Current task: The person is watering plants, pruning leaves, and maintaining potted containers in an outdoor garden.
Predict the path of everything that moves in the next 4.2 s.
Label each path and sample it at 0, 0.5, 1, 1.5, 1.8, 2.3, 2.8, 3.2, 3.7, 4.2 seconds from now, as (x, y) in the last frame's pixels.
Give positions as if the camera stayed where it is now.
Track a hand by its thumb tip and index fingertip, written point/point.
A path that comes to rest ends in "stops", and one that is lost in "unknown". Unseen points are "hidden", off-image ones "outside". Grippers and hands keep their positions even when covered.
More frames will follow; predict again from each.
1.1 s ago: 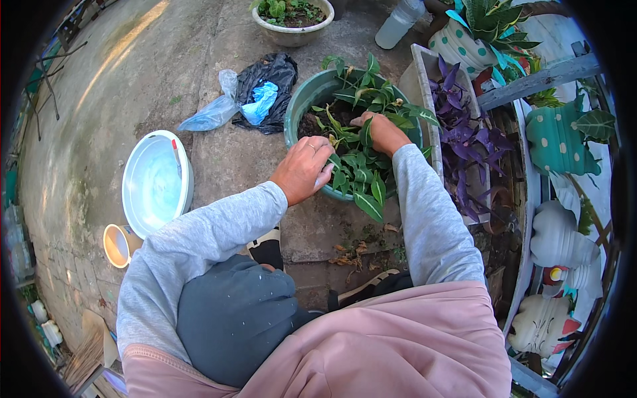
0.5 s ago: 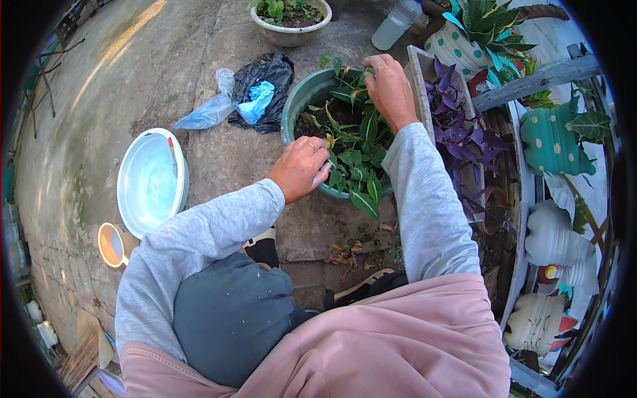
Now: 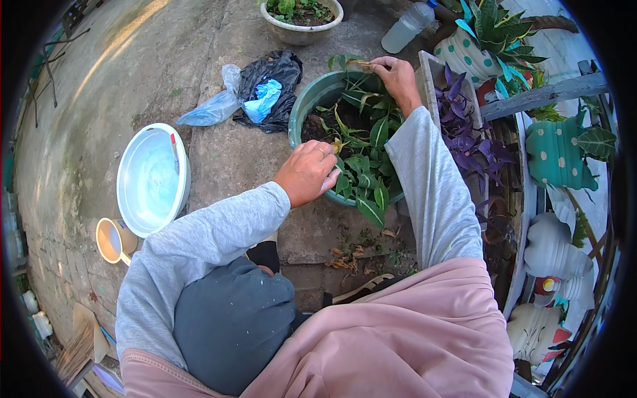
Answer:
dried yellow-brown leaf: (358, 63) (384, 65) (378, 87) (370, 123) (364, 145) (355, 181) (371, 170) (362, 192) (369, 168) (370, 182)
left hand: (335, 172)/(332, 162) (336, 165)/(337, 154) (344, 128)/(339, 114) (348, 170)/(347, 151) (337, 182)/(337, 169) (331, 185)/(334, 175) (337, 184)/(334, 176) (344, 181)/(339, 171) (346, 152)/(343, 151) (352, 140)/(358, 142)
right hand: (373, 68)/(372, 63) (393, 68)/(390, 67) (386, 88)/(380, 87) (360, 169)/(361, 159) (355, 183)/(355, 172) (360, 182)/(357, 173) (389, 171)/(385, 164) (377, 189)/(376, 182) (386, 170)/(382, 163) (383, 177)/(377, 170)

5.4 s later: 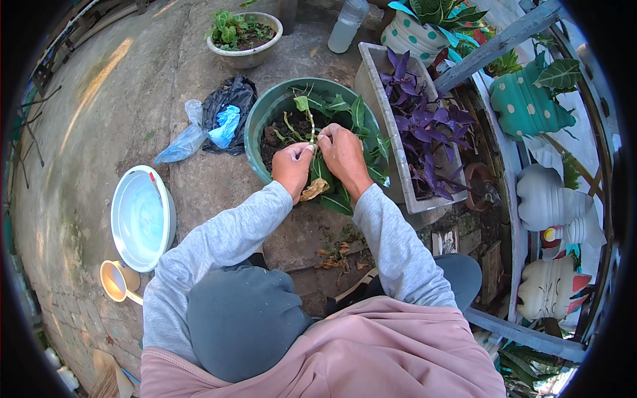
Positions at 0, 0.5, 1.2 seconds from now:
dried yellow-brown leaf: (315, 189) (306, 169) (430, 153)
left hand: (311, 147)/(313, 147) (301, 145)/(310, 144) (295, 142)/(301, 141)
right hand: (323, 136)/(325, 137) (321, 136)/(323, 137) (485, 138)/(477, 139)

